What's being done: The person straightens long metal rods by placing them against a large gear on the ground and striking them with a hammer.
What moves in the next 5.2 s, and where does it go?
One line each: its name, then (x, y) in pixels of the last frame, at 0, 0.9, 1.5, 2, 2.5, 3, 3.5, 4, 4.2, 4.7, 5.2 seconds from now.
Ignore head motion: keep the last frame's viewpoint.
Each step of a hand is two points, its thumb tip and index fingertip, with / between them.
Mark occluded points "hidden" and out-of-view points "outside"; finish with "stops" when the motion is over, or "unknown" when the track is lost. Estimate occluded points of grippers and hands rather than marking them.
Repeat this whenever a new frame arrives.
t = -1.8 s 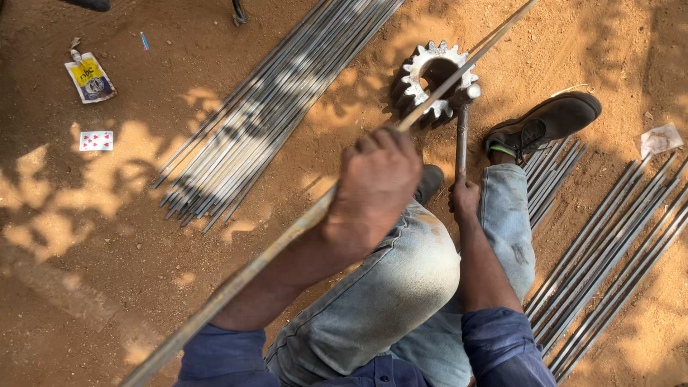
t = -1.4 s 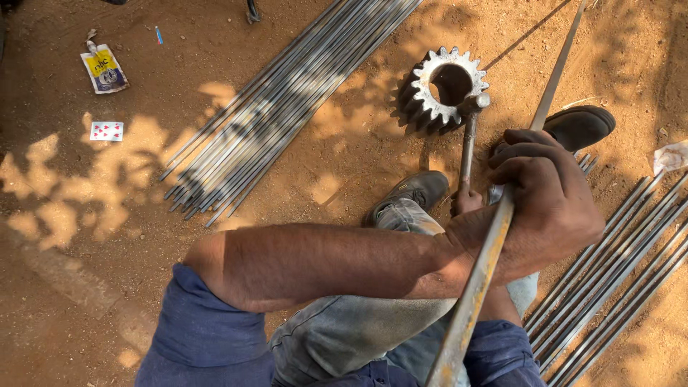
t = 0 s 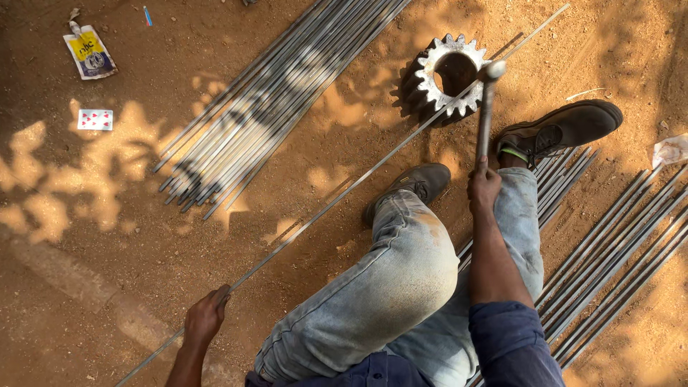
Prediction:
long square metal rod: (360, 180) (391, 150) (482, 95) outside outside outside outside (488, 92) (467, 105) (452, 116) (471, 97)
metal-handled hammer: (485, 118) (497, 136) (489, 145) (487, 137) (488, 143) (489, 144) (488, 145) (496, 144) (524, 124) (489, 121) (480, 148)
left hand: (228, 297)/(229, 285) (246, 283)/(245, 275) (389, 193)/(385, 197) (612, 184)/(590, 205) outside outside outside (377, 205)/(372, 217) (345, 226)/(344, 228) (319, 245)/(319, 251) (362, 205)/(363, 216)
right hand: (489, 154)/(476, 173) (486, 169)/(473, 191) (482, 174)/(467, 194) (477, 179)/(465, 197) (483, 179)/(467, 196) (483, 178)/(466, 195) (483, 178)/(465, 194) (491, 177)/(468, 194) (509, 171)/(484, 183) (484, 159)/(477, 174) (472, 180)/(460, 198)

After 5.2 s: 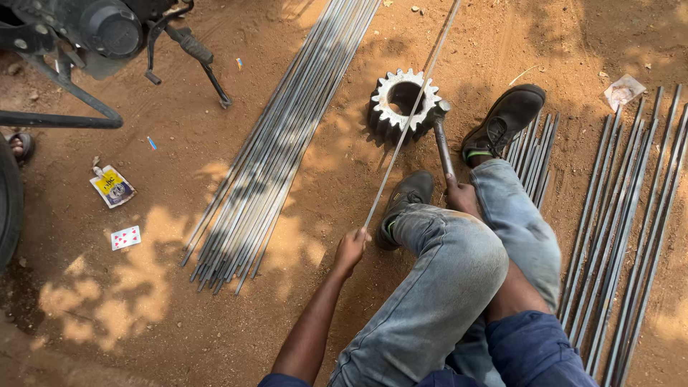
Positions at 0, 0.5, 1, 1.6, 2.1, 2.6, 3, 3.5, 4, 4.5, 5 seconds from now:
long square metal rod: (414, 110) (504, 94) (626, 80) (626, 69) (416, 110) (398, 142) (401, 145) (420, 99) (589, 33) (660, 9) outside
metal-handled hammer: (443, 146) (448, 162) (454, 180) (452, 178) (457, 170) (473, 97) (445, 125) (437, 142) (436, 141) (436, 144) (442, 147)
left hand: (362, 232)/(367, 241) (478, 181)/(518, 136) (618, 135)/(660, 130) (614, 126)/(647, 149) (365, 238)/(363, 241) (331, 305)/(328, 296) (330, 304)/(326, 299) (389, 191)/(385, 196) (586, 117)/(596, 49) (660, 77)/outside (666, 58)/(686, 104)
right hand: (449, 175)/(447, 194) (451, 188)/(445, 198) (467, 195)/(459, 193) (458, 199)/(451, 197) (452, 195)/(450, 202) (462, 144)/(454, 151) (447, 163)/(447, 166) (445, 171)/(446, 185) (446, 173)/(446, 186) (443, 172)/(441, 181) (449, 180)/(447, 194)

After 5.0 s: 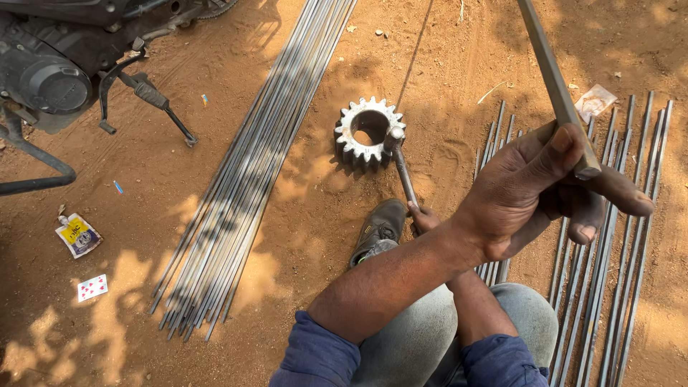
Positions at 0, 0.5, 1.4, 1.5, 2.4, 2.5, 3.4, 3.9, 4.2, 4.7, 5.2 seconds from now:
long square metal rod: (547, 67) (391, 95) (407, 79) (402, 86) (400, 53) (397, 61) (505, 18) (511, 11) (513, 19) (540, 23) (555, 26)
metal-handled hammer: (403, 172) (398, 165) (433, 142) (434, 141) (401, 159) (401, 158) (400, 154) (398, 153) (401, 155) (402, 160) (402, 162)
left hand: (551, 131)/(573, 180) (345, 223)/(350, 235) (384, 171)/(372, 172) (381, 170)/(368, 171) (364, 180)/(359, 185) (359, 190)/(357, 199) (500, 108)/(513, 136) (508, 97)/(522, 126) (510, 94)/(531, 112) (533, 62)/(561, 101) (549, 55)/(579, 94)
right hand: (413, 205)/(413, 218) (407, 193)/(405, 210) (442, 185)/(432, 201) (439, 182)/(429, 198) (412, 186)/(413, 209) (412, 183)/(413, 206) (410, 195)/(411, 201) (409, 194)/(413, 203) (410, 196)/(414, 204) (413, 190)/(408, 185) (412, 191)/(407, 187)

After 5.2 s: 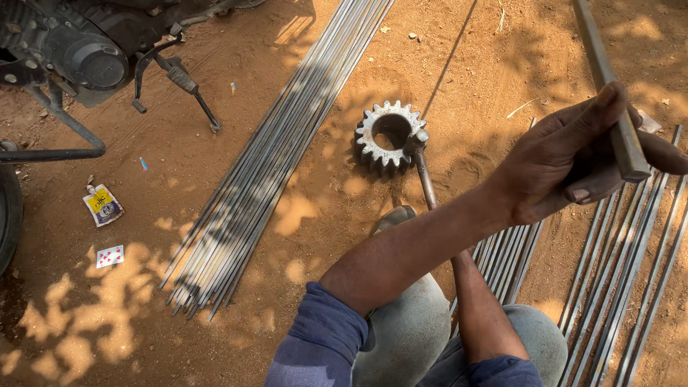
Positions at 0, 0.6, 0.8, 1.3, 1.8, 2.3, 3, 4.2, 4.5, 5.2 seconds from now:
long square metal rod: (602, 67) (517, 75) (442, 90) (417, 107) (399, 155) (408, 134) (467, 79) (567, 86) (437, 97) (400, 157)
metal-handled hammer: (426, 181) (423, 170) (429, 179) (433, 178) (468, 137) (442, 150) (430, 168) (432, 165) (440, 163) (468, 124)
left hand: (592, 98)/(622, 147) (498, 122)/(513, 156) (392, 196)/(395, 212) (349, 251)/(346, 262) (344, 274)/(343, 286) (346, 267)/(344, 278) (408, 202)/(443, 196) (541, 143)/(588, 144) (390, 199)/(388, 211) (338, 284)/(341, 299)
right hand: (432, 211)/(427, 206) (431, 216)/(432, 229) (437, 205)/(433, 224) (445, 198)/(439, 221) (466, 184)/(456, 200) (442, 187)/(445, 199) (437, 197)/(436, 211) (440, 194)/(438, 205) (444, 189)/(443, 208) (461, 169)/(453, 180)

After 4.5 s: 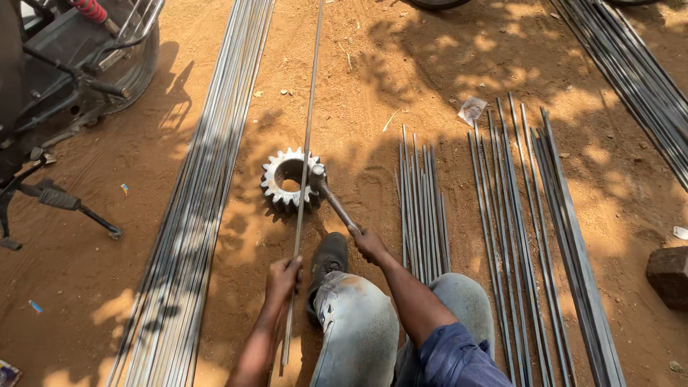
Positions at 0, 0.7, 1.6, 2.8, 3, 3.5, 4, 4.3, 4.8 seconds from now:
long square metal rod: (306, 156) (301, 214) (333, 193) (378, 129) (356, 151) (303, 203) (307, 224) (304, 226) (300, 209)
metal-handled hammer: (337, 206) (342, 168) (334, 208) (332, 210) (333, 206) (345, 200) (335, 187) (332, 176) (334, 198)
left hand: (303, 259)/(305, 271) (289, 366)/(299, 380) (331, 243)/(351, 216) (379, 144)/(406, 172) (345, 173)/(377, 186) (295, 350)/(297, 364) outside outside (284, 386)/outside
right hand: (350, 227)/(357, 244) (353, 206)/(352, 218) (348, 237)/(358, 252) (344, 235)/(354, 248) (348, 235)/(354, 247) (359, 224)/(357, 240) (350, 216)/(351, 224) (348, 212)/(348, 223) (349, 223)/(355, 229)

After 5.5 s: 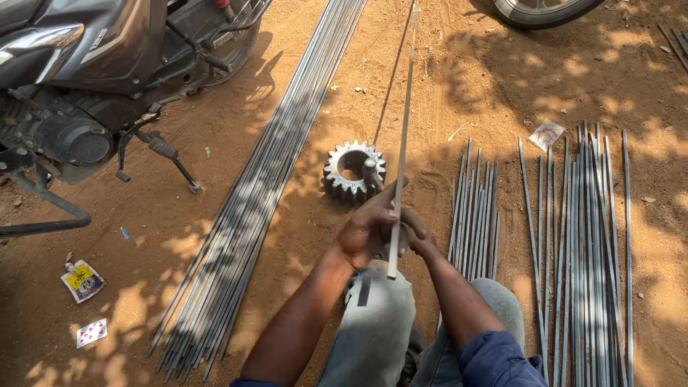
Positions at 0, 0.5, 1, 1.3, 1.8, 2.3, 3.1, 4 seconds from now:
long square metal rod: (405, 124) (466, 120) (482, 120) (487, 121) (476, 117) (345, 149) (326, 146) hidden
metal-handled hammer: (376, 185) (385, 206) (383, 205) (385, 205) (383, 203) (390, 204) (391, 199) (394, 205)
left hand: (391, 214)/(409, 179) (480, 191)/(507, 157) (502, 172)/(528, 203) (503, 171)/(530, 207) (500, 176)/(514, 187) (306, 265)/(302, 274) (316, 281)/(320, 293) (205, 333)/(170, 324)
right hand: (396, 217)/(403, 234) (394, 224)/(400, 238) (395, 229)/(400, 241) (396, 227)/(402, 243) (396, 228)/(402, 242) (401, 227)/(407, 246) (403, 222)/(408, 240) (406, 227)/(414, 246)

